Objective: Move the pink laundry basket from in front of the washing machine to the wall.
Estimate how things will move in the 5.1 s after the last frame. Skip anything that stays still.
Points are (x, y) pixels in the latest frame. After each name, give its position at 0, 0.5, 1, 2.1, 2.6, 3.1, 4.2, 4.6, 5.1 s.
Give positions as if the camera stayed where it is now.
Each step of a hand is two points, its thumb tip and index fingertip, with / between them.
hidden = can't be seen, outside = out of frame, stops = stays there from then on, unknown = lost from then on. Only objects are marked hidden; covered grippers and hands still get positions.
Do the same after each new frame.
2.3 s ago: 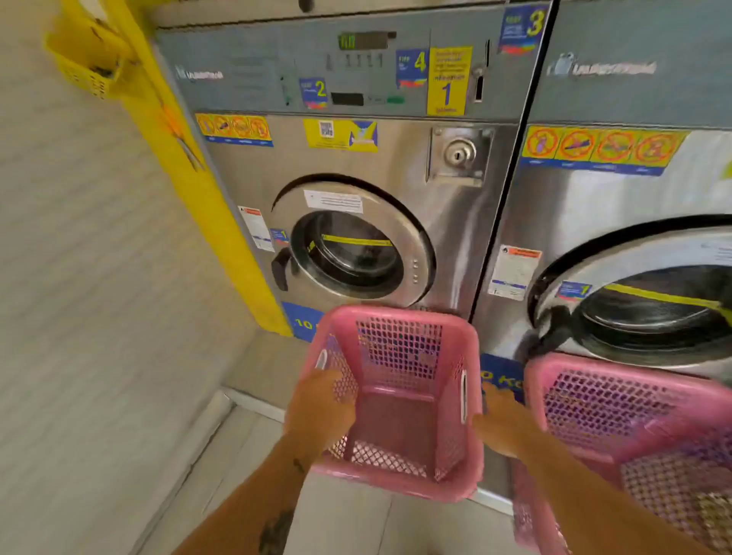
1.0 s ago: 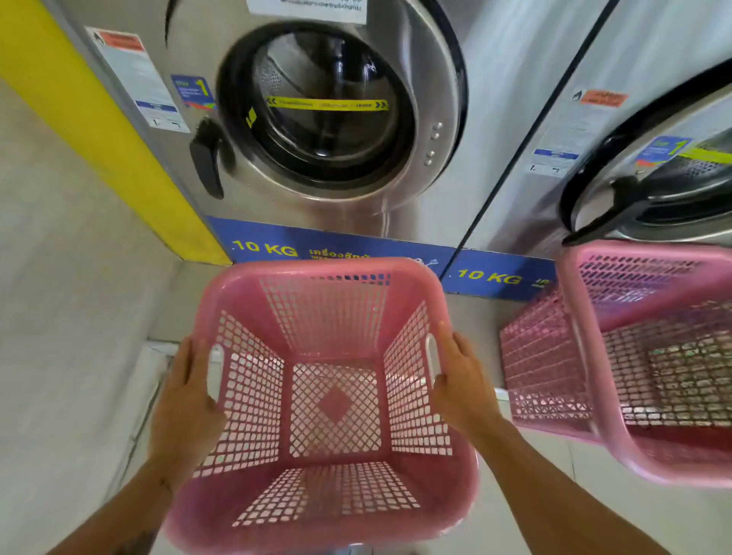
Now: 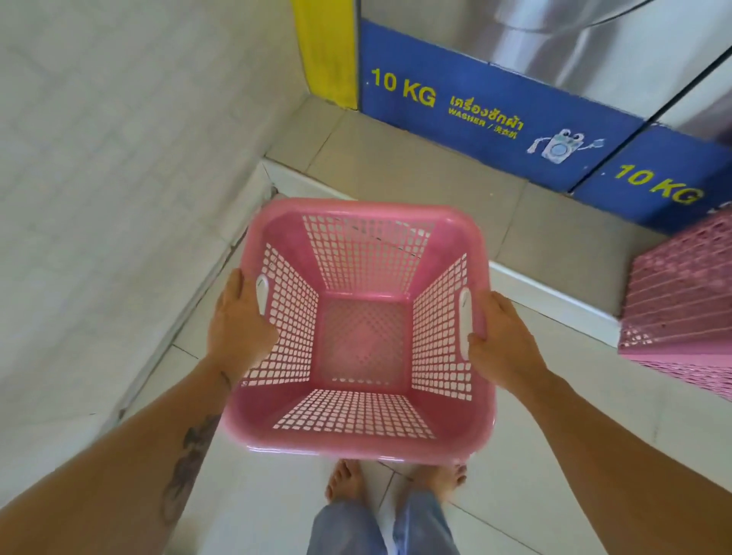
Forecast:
pink laundry basket: (363, 332) (383, 278) stops
pink laundry basket: (684, 309) (684, 309) (684, 309) outside (706, 382) (623, 399) (676, 436) stops
left hand: (264, 323)/(255, 272) (538, 259)/(576, 232) outside outside outside (604, 373)/(628, 312) outside outside outside
right hand: (476, 333)/(469, 290) outside outside outside outside outside outside outside outside

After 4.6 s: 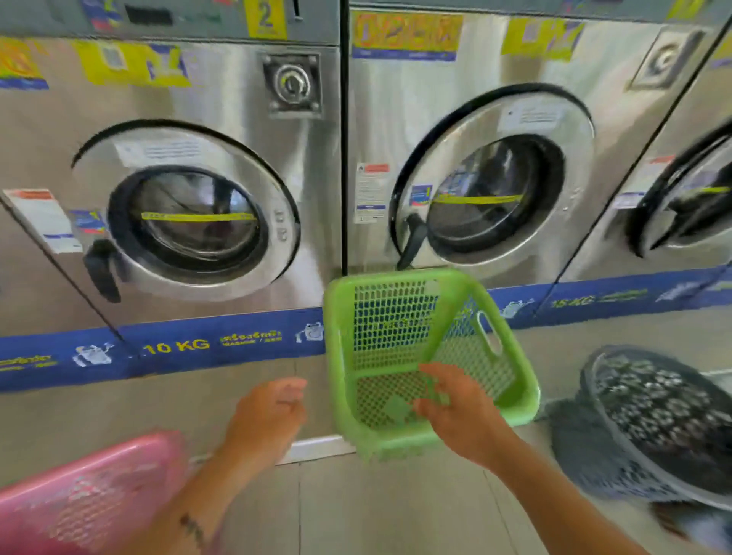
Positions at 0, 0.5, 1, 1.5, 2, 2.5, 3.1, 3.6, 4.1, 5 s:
green laundry basket: (421, 357) (418, 362) (402, 392) (377, 460) (353, 528) (370, 516) (373, 465) (373, 465) (373, 465) hidden
left hand: (311, 403)/(315, 384) (363, 369)/(345, 340) (321, 428)/(314, 387) (278, 543)/(270, 480) outside/(247, 549) outside outside outside outside outside
right hand: (425, 406)/(426, 369) (520, 357)/(518, 328) (508, 387)/(499, 347) (487, 441)/(470, 394) (459, 479)/(435, 433) (463, 502)/(440, 446) outside/(310, 509) outside outside outside

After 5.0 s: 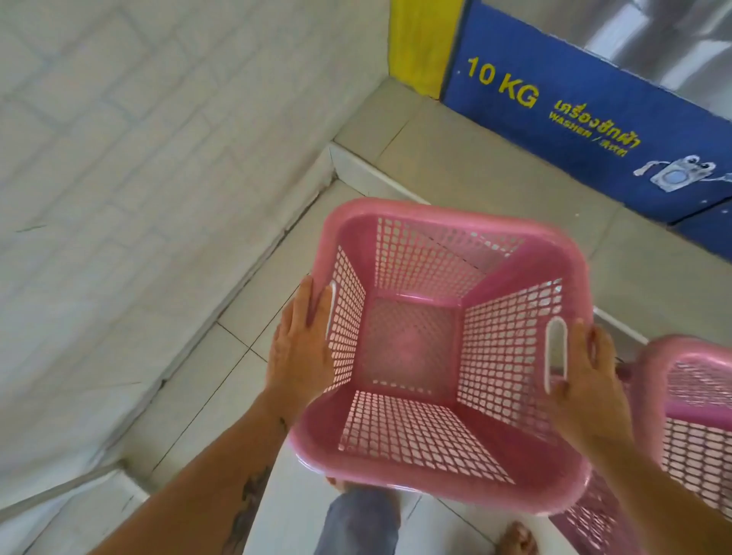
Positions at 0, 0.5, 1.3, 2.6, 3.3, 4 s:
pink laundry basket: (435, 355) (384, 477) hidden hidden hidden hidden
left hand: (330, 344)/(324, 290) (203, 491)/(172, 408) unknown
right hand: (551, 380)/(570, 318) (578, 397)/(553, 312) unknown

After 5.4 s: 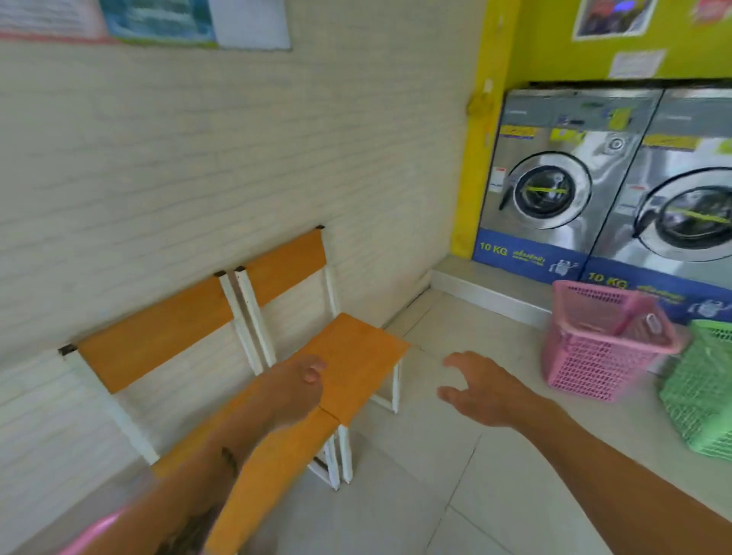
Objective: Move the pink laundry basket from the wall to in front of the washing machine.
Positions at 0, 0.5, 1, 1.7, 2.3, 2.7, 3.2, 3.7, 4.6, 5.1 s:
pink laundry basket: (606, 340) (606, 340) (606, 340) (606, 340) (606, 340) (602, 337) (614, 319) (635, 295) (561, 443) (340, 538)
left hand: (321, 371)/(339, 364) (541, 302)/(553, 302) (616, 251)/(630, 252) (643, 241)/(636, 237) (588, 288)/(580, 277) (570, 306)/(562, 289) (583, 288)/(576, 273) (617, 279)/(596, 254) outside/(550, 505) outside
right hand: (444, 385)/(448, 354) (674, 347)/(670, 333) outside (730, 260)/(726, 254) (670, 299)/(667, 292) (656, 324)/(659, 308) (674, 300)/(665, 282) (668, 258)/(649, 237) (533, 347)/(508, 329) (356, 396)/(319, 374)

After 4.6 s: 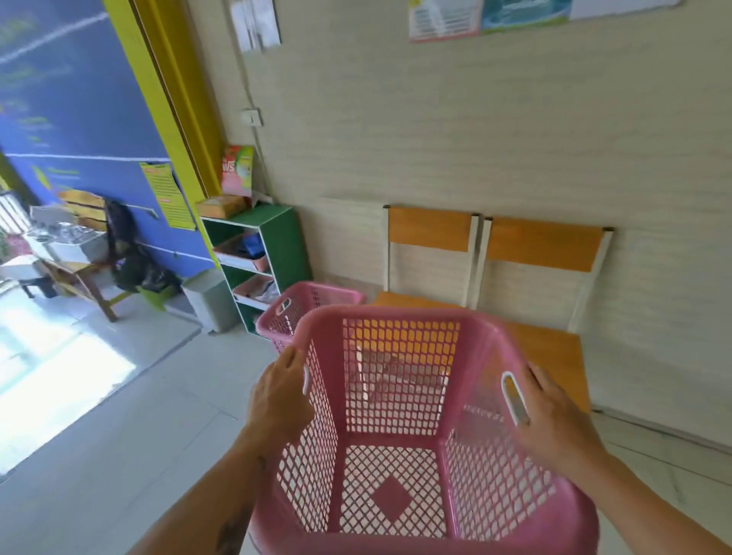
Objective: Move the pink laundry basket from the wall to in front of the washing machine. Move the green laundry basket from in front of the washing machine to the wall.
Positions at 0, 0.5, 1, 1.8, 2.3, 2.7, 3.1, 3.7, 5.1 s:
pink laundry basket: (412, 441) (315, 305) (288, 253) (308, 296) (308, 309) stops
left hand: (299, 390)/(309, 337) (234, 280)/(235, 250) (234, 227)/(239, 205) (270, 276)/(281, 260) (276, 288)/(287, 287) (304, 263)/(314, 263) (349, 270)/(359, 274) (509, 382)/(538, 395) unknown
right hand: (508, 402)/(508, 366) (381, 282)/(378, 255) (335, 247)/(339, 224) (343, 292)/(352, 279) (333, 304)/(346, 298) (335, 278)/(350, 275) (363, 300)/(386, 294) (511, 517)/(581, 543) unknown

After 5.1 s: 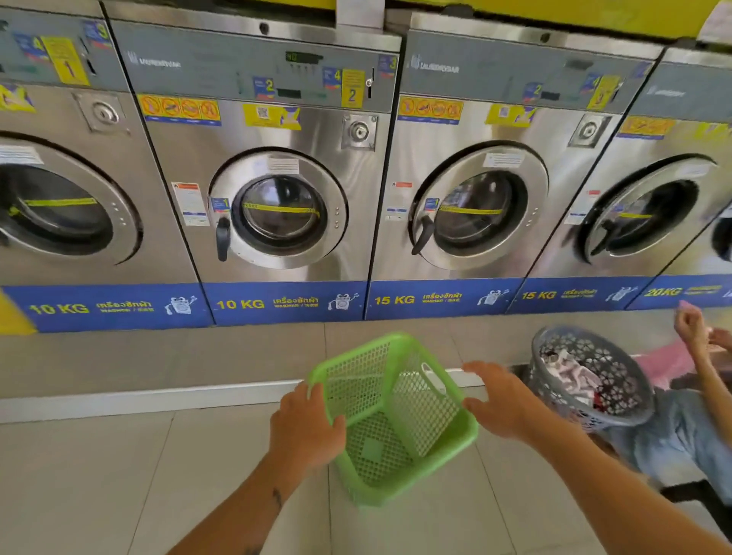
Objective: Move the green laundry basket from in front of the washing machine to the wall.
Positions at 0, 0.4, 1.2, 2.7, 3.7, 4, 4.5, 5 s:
left hand: (342, 409)/(323, 381) (353, 384)/(331, 363) (340, 450)/(321, 410) unknown
right hand: (465, 401)/(463, 368) (458, 362)/(455, 337) (434, 377)/(420, 350) unknown

